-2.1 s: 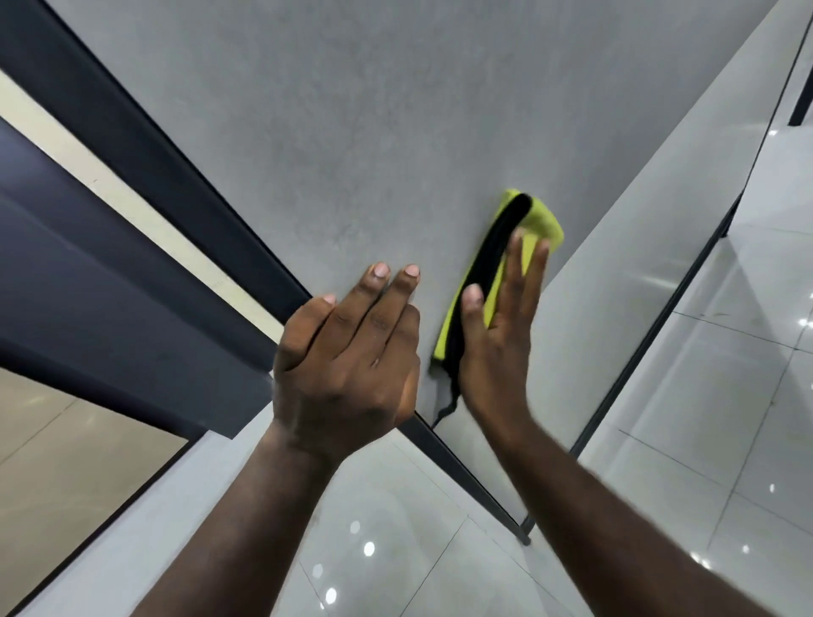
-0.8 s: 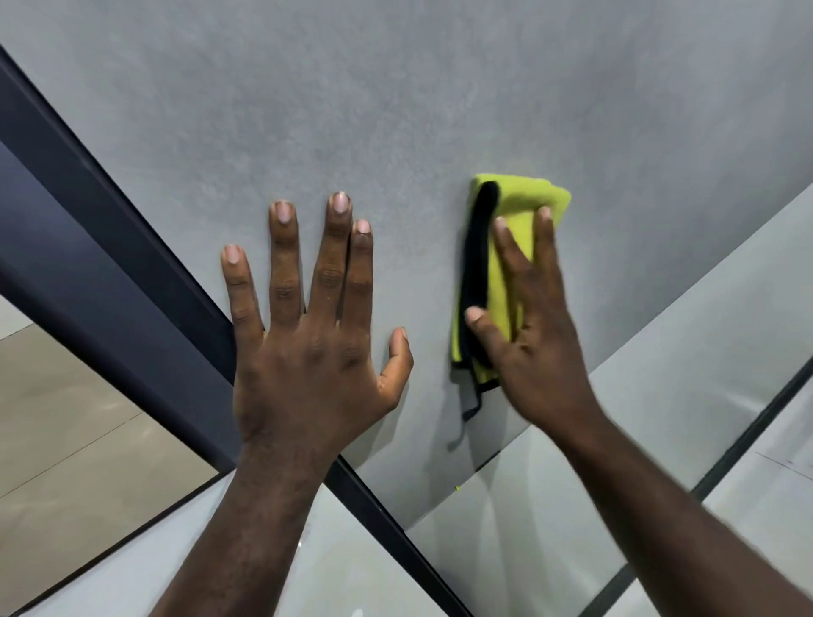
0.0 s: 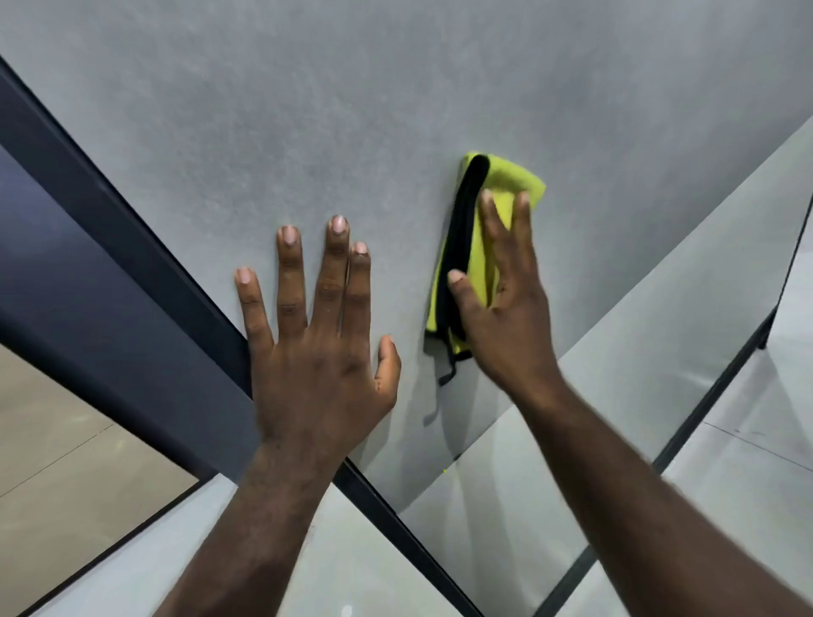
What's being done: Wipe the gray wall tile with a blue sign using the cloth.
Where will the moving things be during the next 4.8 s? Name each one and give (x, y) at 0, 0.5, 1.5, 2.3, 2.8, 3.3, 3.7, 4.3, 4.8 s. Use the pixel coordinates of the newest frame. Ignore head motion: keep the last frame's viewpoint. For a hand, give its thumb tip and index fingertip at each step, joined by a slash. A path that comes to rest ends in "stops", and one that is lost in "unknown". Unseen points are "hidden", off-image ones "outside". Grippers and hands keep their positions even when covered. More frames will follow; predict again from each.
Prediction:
yellow-green cloth with black trim: (480, 248) (545, 276) (533, 394) (540, 303) (491, 137) (599, 146) (629, 209) (586, 329) (615, 269)
left hand: (378, 328)/(346, 237) (434, 317)/(439, 251) (428, 328)/(438, 265) (431, 316)/(425, 251) (427, 309)/(419, 244) (468, 245)/(461, 175) (519, 270)/(527, 211) stops
right hand: (453, 277)/(488, 199) (523, 314)/(569, 262) (523, 389)/(555, 353) (526, 301)/(541, 255) (472, 168)/(469, 87) (582, 160)/(612, 108) (615, 223)/(645, 206) (582, 325)/(610, 305) (608, 275)/(640, 242)

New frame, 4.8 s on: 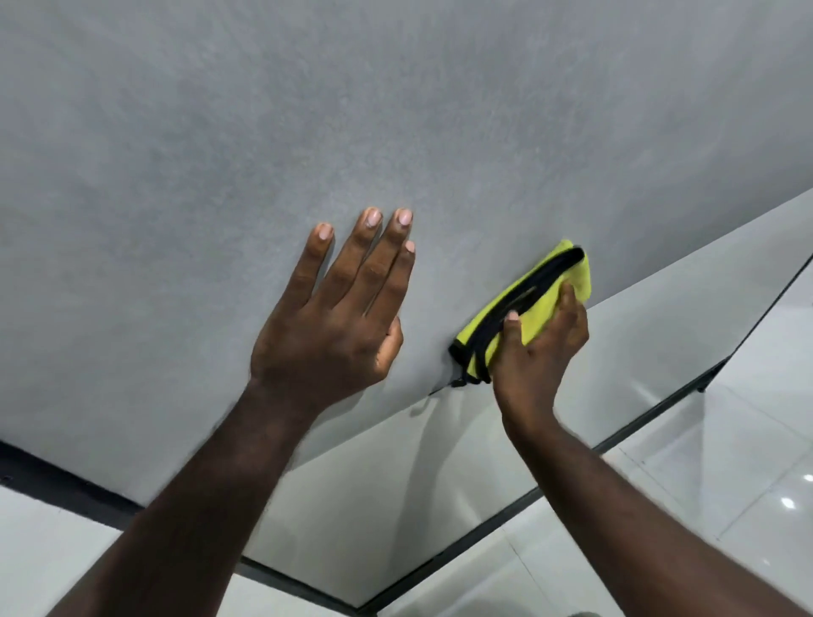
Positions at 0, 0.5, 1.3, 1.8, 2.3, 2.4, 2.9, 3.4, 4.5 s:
yellow-green cloth with black trim: (525, 309) (573, 113) outside (591, 285) (579, 309) (593, 323) (613, 274) (709, 104) (812, 13)
left hand: (378, 296)/(392, 227) (392, 121)/outside (447, 72)/outside (524, 219)/(566, 144) (527, 229)/(566, 161) (527, 230)/(566, 162) (528, 228)/(566, 161) (529, 165)/(538, 80) (657, 56)/outside
right hand: (513, 316)/(564, 285) (518, 159)/(549, 48) (609, 61)/outside (583, 284)/(628, 257) (582, 309)/(629, 292) (587, 313)/(627, 302) (610, 285)/(660, 248) (687, 140)/(738, 49) (752, 59)/outside

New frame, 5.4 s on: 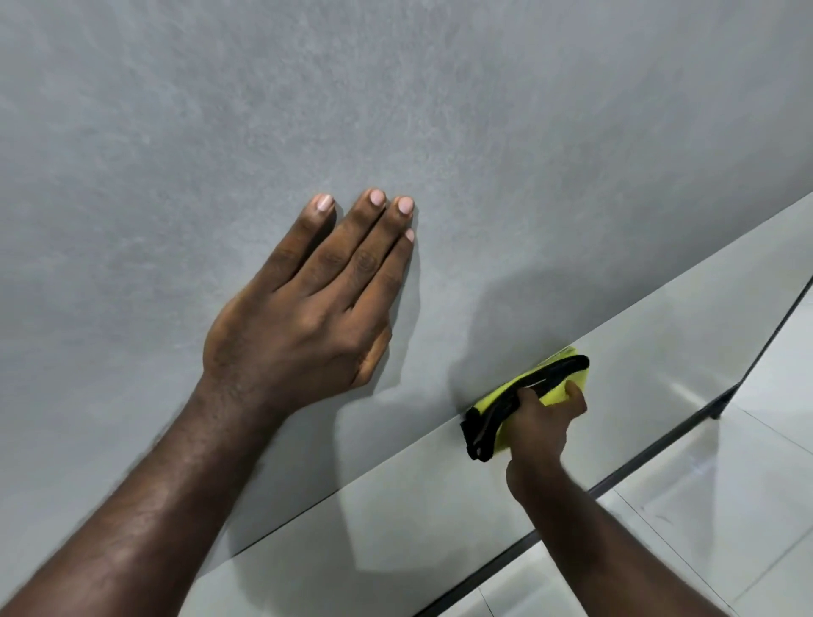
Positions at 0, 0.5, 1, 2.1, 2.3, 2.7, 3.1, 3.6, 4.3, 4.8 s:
yellow-green cloth with black trim: (525, 398) (545, 282) outside outside (738, 132) (638, 288) (605, 310) (636, 308) (701, 267) (729, 237)
left hand: (358, 287)/(385, 209) (380, 278)/(400, 193) (364, 126)/outside (511, 95)/outside (556, 139)/(578, 12) (552, 203)/(580, 114) (549, 206)/(576, 120) (559, 202)/(583, 117) (627, 168)/(651, 84) (621, 183)/(648, 98)
right hand: (521, 380)/(565, 368) (537, 295)/(592, 242) (587, 11)/outside (656, 40)/outside (679, 156)/(741, 99) (617, 301)/(668, 262) (609, 315)/(658, 288) (638, 292)/(680, 276) (695, 258)/(745, 223) (723, 241)/(779, 201)

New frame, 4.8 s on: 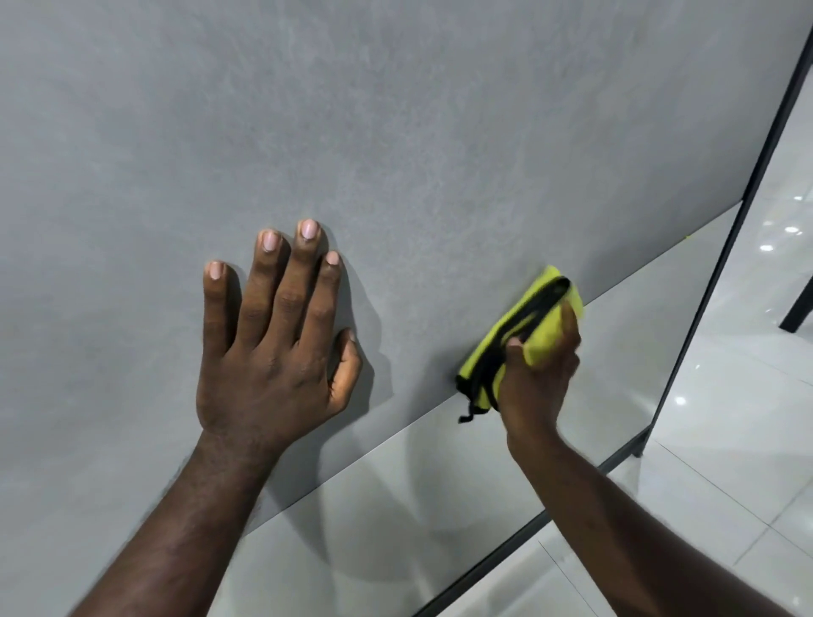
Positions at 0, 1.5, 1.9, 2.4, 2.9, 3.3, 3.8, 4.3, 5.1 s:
yellow-green cloth with black trim: (521, 338) outside outside outside (511, 103) (539, 247) (601, 287) (632, 286) (610, 101)
left hand: (328, 320)/(304, 249) (203, 156)/(73, 2) (283, 63)/outside (374, 68)/outside (403, 122)/outside (443, 219)/(457, 111) (502, 216)/(507, 132) (515, 219)/(530, 139) (510, 138)/(492, 27)
right hand: (515, 343)/(565, 303) outside outside outside (514, 134)/(546, 48) (542, 255)/(580, 221) (593, 292)/(638, 264) (622, 269)/(660, 242) (618, 123)/(632, 61)

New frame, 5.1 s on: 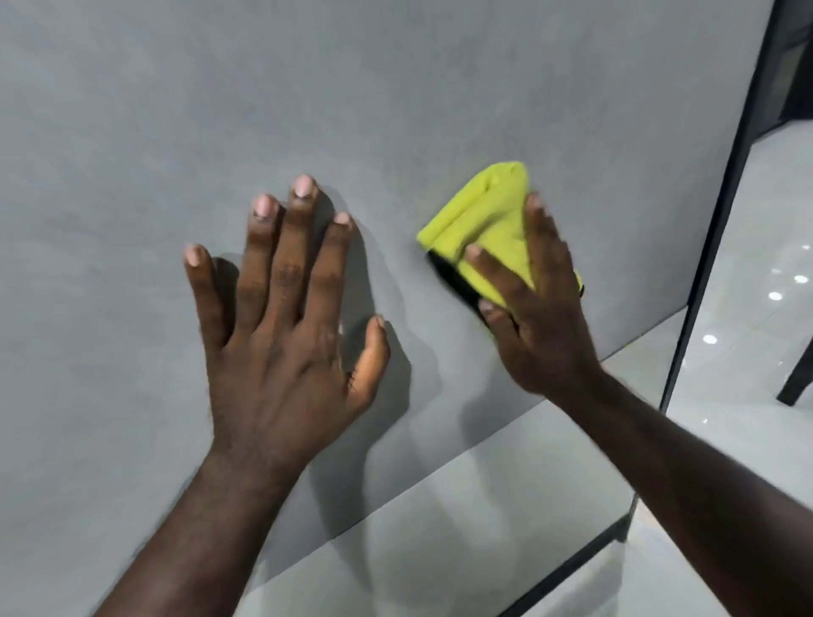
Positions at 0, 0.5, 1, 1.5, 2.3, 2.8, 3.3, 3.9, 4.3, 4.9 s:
yellow-green cloth with black trim: (493, 242) (543, 21) outside outside outside outside outside outside (709, 148) (683, 282)
left hand: (355, 302)/(310, 208) (288, 250)/(199, 103) (320, 210)/(232, 61) (410, 119)/outside (442, 104)/outside (441, 126)/outside (494, 113)/outside (596, 90)/outside (609, 181)/(639, 82) (606, 245)/(643, 174)
right hand: (503, 263)/(511, 206) (495, 26)/outside (444, 53)/outside outside outside outside outside outside (674, 169)/(720, 116) (675, 286)/(726, 264)

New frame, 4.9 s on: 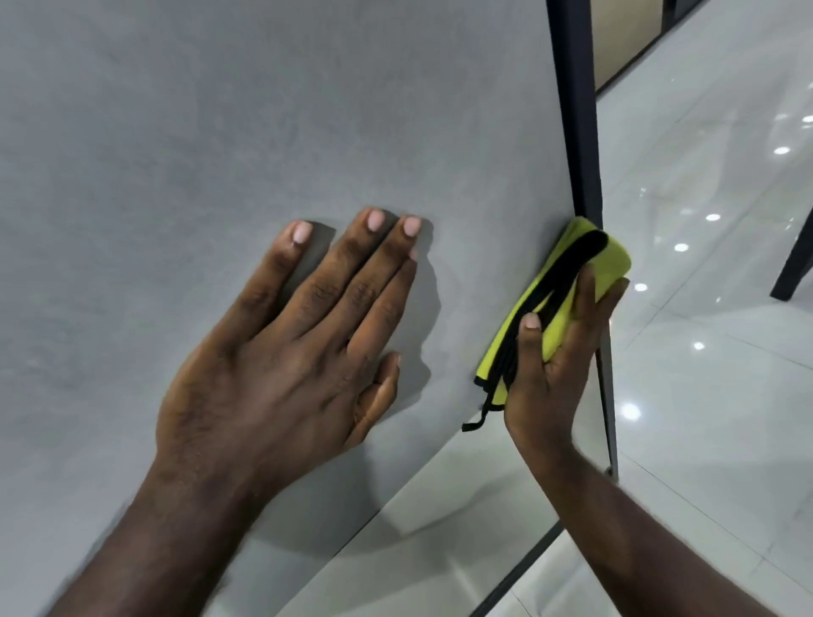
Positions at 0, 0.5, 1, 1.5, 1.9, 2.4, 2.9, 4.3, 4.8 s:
yellow-green cloth with black trim: (550, 309) (558, 375) (549, 317) (543, 366) (525, 301) outside outside outside hidden
left hand: (377, 336)/(381, 230) (392, 341)/(383, 234) (394, 338)/(382, 231) (391, 336)/(386, 237) (363, 323)/(360, 232) outside outside outside outside
right hand: (541, 316)/(602, 277) (559, 350)/(606, 321) (535, 330)/(593, 276) (536, 341)/(589, 297) (491, 305)/(539, 225) outside (6, 314)/outside outside unknown

